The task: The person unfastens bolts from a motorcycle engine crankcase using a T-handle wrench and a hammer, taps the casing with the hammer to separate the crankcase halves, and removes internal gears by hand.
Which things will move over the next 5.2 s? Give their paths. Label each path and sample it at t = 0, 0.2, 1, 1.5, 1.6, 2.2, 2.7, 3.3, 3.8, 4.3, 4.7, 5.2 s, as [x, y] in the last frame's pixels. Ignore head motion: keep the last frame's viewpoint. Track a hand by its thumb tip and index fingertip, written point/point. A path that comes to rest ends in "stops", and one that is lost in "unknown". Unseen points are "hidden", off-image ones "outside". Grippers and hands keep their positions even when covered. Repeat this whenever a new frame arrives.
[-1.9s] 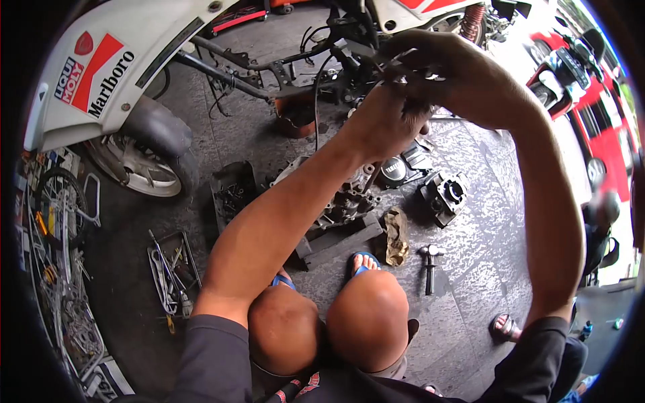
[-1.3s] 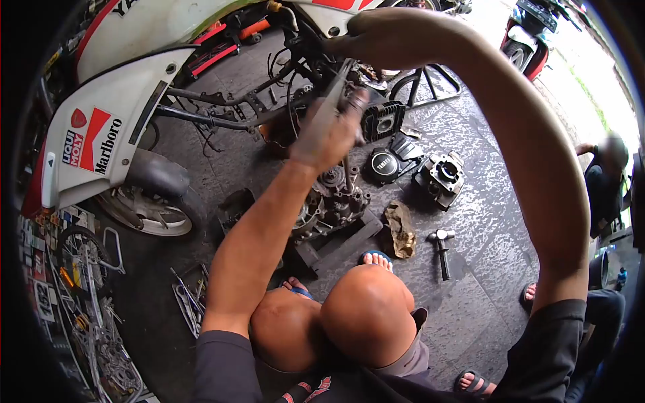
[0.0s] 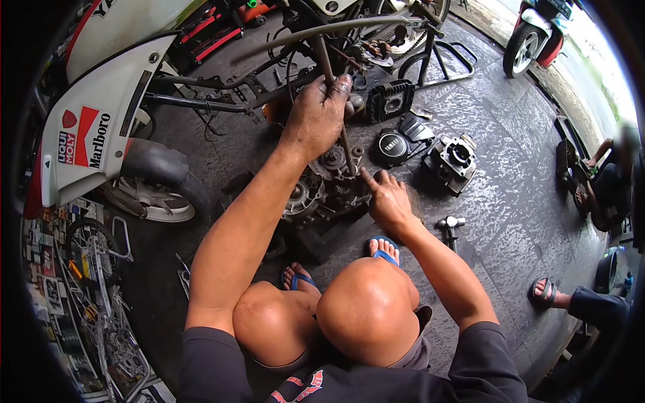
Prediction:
T-handle wrench: [331, 86] [332, 90] [333, 87] [322, 101] [324, 99] [310, 106] [319, 92] [358, 96] [363, 115] [351, 112] [300, 109] [299, 108]
left hand: [347, 78]/[348, 97] [342, 83]/[349, 89] [351, 93]/[353, 91] [360, 95]/[363, 104] [359, 96]/[364, 103] [355, 96]/[347, 106] [353, 93]/[354, 108] [363, 99]/[357, 98] [362, 127]/[359, 115] [354, 122]/[353, 112] [325, 98]/[315, 107] [338, 90]/[338, 120]
right hand: [379, 197]/[368, 170] [398, 191]/[403, 173] [357, 164]/[366, 141] [346, 163]/[362, 150] [346, 159]/[359, 147] [356, 180]/[359, 169] [353, 177]/[356, 167] [353, 165]/[356, 162] [340, 186]/[339, 183] [334, 185]/[334, 180] [376, 125]/[375, 121] [287, 83]/[282, 70]

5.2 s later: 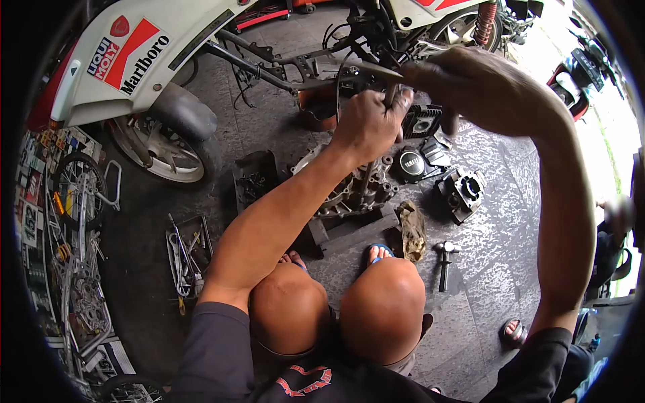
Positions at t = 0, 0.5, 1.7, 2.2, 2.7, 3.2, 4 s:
T-handle wrench: [388, 106] [400, 110] [401, 115] [384, 116] [368, 131] [504, 212] [463, 233]
left hand: [416, 102]/[403, 127] [417, 104]/[407, 127] [424, 121]/[408, 140] [408, 120]/[397, 137] [412, 131]/[396, 151] [368, 182]/[372, 170] [364, 203]/[365, 200]
right hand: [412, 85]/[401, 70] [379, 13]/[383, 45] [426, 33]/[412, 31] [419, 163]/[418, 165] [363, 186]/[370, 179] [463, 226]/[464, 221] [427, 216]/[423, 217]

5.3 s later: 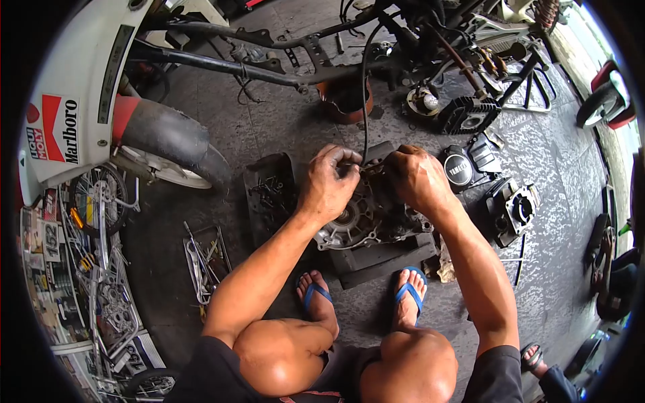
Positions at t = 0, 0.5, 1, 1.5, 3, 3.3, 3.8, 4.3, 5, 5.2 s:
long steel bolt: [353, 167] [367, 165] [382, 163] hidden [420, 231] [354, 259] [281, 284] [283, 268] [286, 249] hidden
left hand: [356, 167]/[356, 159] [377, 175]/[375, 163] [390, 166]/[381, 157] [418, 209]/[416, 204] [420, 233]/[414, 240] [321, 257]/[325, 261] [271, 261]/[288, 272] [268, 262]/[296, 264] [281, 234]/[283, 234] [271, 217]/[272, 218]
right hand: [392, 167]/[395, 165] [399, 165]/[400, 162] [441, 204]/[444, 199] [437, 215]/[441, 209] [469, 251]/[465, 250] [421, 265]/[427, 260] [452, 254]/[451, 253] [280, 286]/[284, 277] [292, 311]/[289, 295] [375, 223]/[369, 209]

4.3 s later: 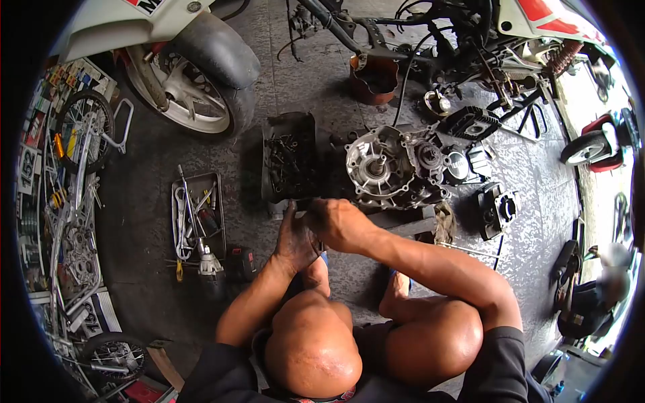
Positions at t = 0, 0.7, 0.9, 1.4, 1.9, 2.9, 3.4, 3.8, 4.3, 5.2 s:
engine crankcase: [396, 166] [396, 166] [396, 166] [396, 166] [387, 176] [398, 163] [402, 162] [400, 164] [394, 182] [395, 184]
black rubber hose: [406, 73] [406, 73] [406, 73] [406, 73] [404, 88] [431, 71] [431, 70] [423, 73] [467, 106] [494, 170]
long steel bolt: [300, 217] [299, 201] hidden hidden hidden hidden hidden hidden hidden hidden
left hand: [294, 203]/[327, 207] [297, 185]/[299, 186] [285, 170]/[285, 172] [323, 152]/[329, 153] [324, 155]/[341, 160] [327, 139]/[343, 140] [330, 141]/[351, 144] [324, 142]/[344, 144] [327, 161]/[332, 163] [325, 155]/[325, 156]
right hand: [310, 225]/[312, 219] [335, 245]/[327, 232] [439, 160]/[426, 153] [456, 141]/[444, 161] [444, 153]/[438, 158] [465, 146]/[459, 151] [473, 132]/[456, 153] [468, 132]/[450, 152] [462, 151]/[447, 155] [504, 168]/[493, 170]

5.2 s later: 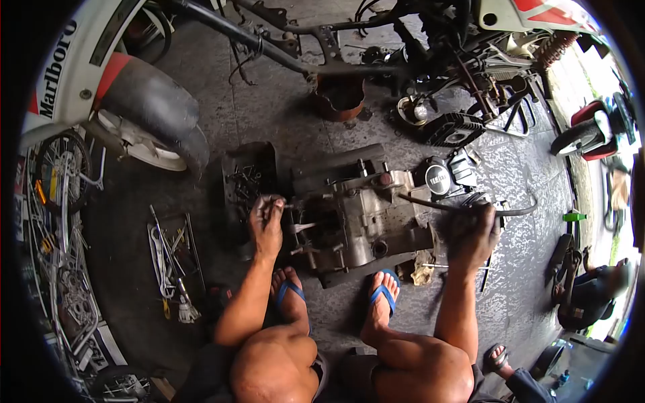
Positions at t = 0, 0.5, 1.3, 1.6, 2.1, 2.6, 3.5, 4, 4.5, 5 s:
engine crankcase: [363, 220] [363, 220] [363, 220] [363, 220] [363, 220] [363, 220] [375, 224] stops
ball-peen hammer: [452, 290] [452, 290] [452, 290] [452, 290] [452, 290] [466, 289] [469, 169] [460, 153] [473, 197] [471, 196]
black rubber hose: [474, 212] [452, 205] [261, 201] [264, 220] hidden hidden hidden hidden hidden hidden
left hand: [279, 201]/[280, 201] [304, 210]/[297, 202] [254, 243]/[251, 242] [255, 237]/[252, 233] [260, 226]/[258, 220] [368, 195]/[357, 167] [397, 192]/[376, 169] [400, 191]/[381, 172] [396, 192]/[382, 171] [395, 193]/[383, 174]
right hand: [487, 205]/[473, 208] [467, 198]/[454, 204] [432, 216]/[413, 212] [442, 218]/[425, 216] [492, 238]/[484, 241] [460, 296]/[463, 295] [478, 193]/[486, 186] [472, 195]/[478, 187] [483, 219]/[490, 212] [481, 206]/[488, 195]

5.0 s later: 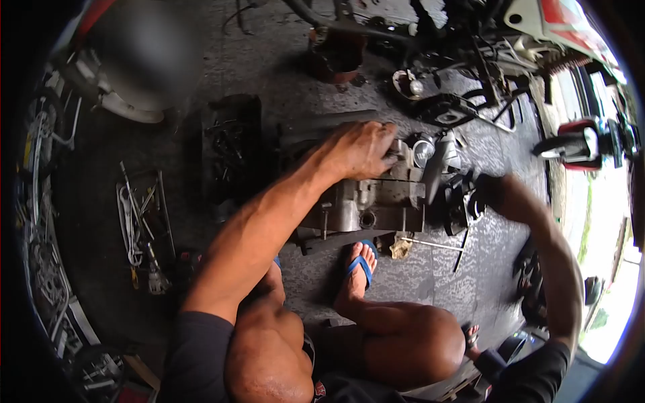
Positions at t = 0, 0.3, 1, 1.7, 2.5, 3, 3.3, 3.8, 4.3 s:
engine crankcase: [363, 189] [359, 194] [351, 178] [351, 178] [338, 186] [346, 208] [359, 198] [363, 193] [353, 187]
ball-peen hammer: [459, 176] [442, 191] [540, 273] [385, 301] [385, 294] [402, 293] [398, 296] [397, 264] [401, 257]
left hand: [395, 159]/[384, 138] [397, 159]/[387, 136] [266, 153]/[268, 153] [269, 164]/[273, 163] [281, 199]/[268, 179] [306, 195]/[300, 182] [377, 236]/[387, 203] [378, 230]/[401, 200] [380, 230]/[398, 201]
right hand: [477, 186]/[485, 177] [466, 204]/[473, 194] [530, 299]/[529, 295] [403, 321]/[413, 309] [392, 310]/[404, 304] [407, 313]/[420, 311] [412, 311]/[423, 297] [416, 272]/[424, 264] [417, 273]/[426, 263]

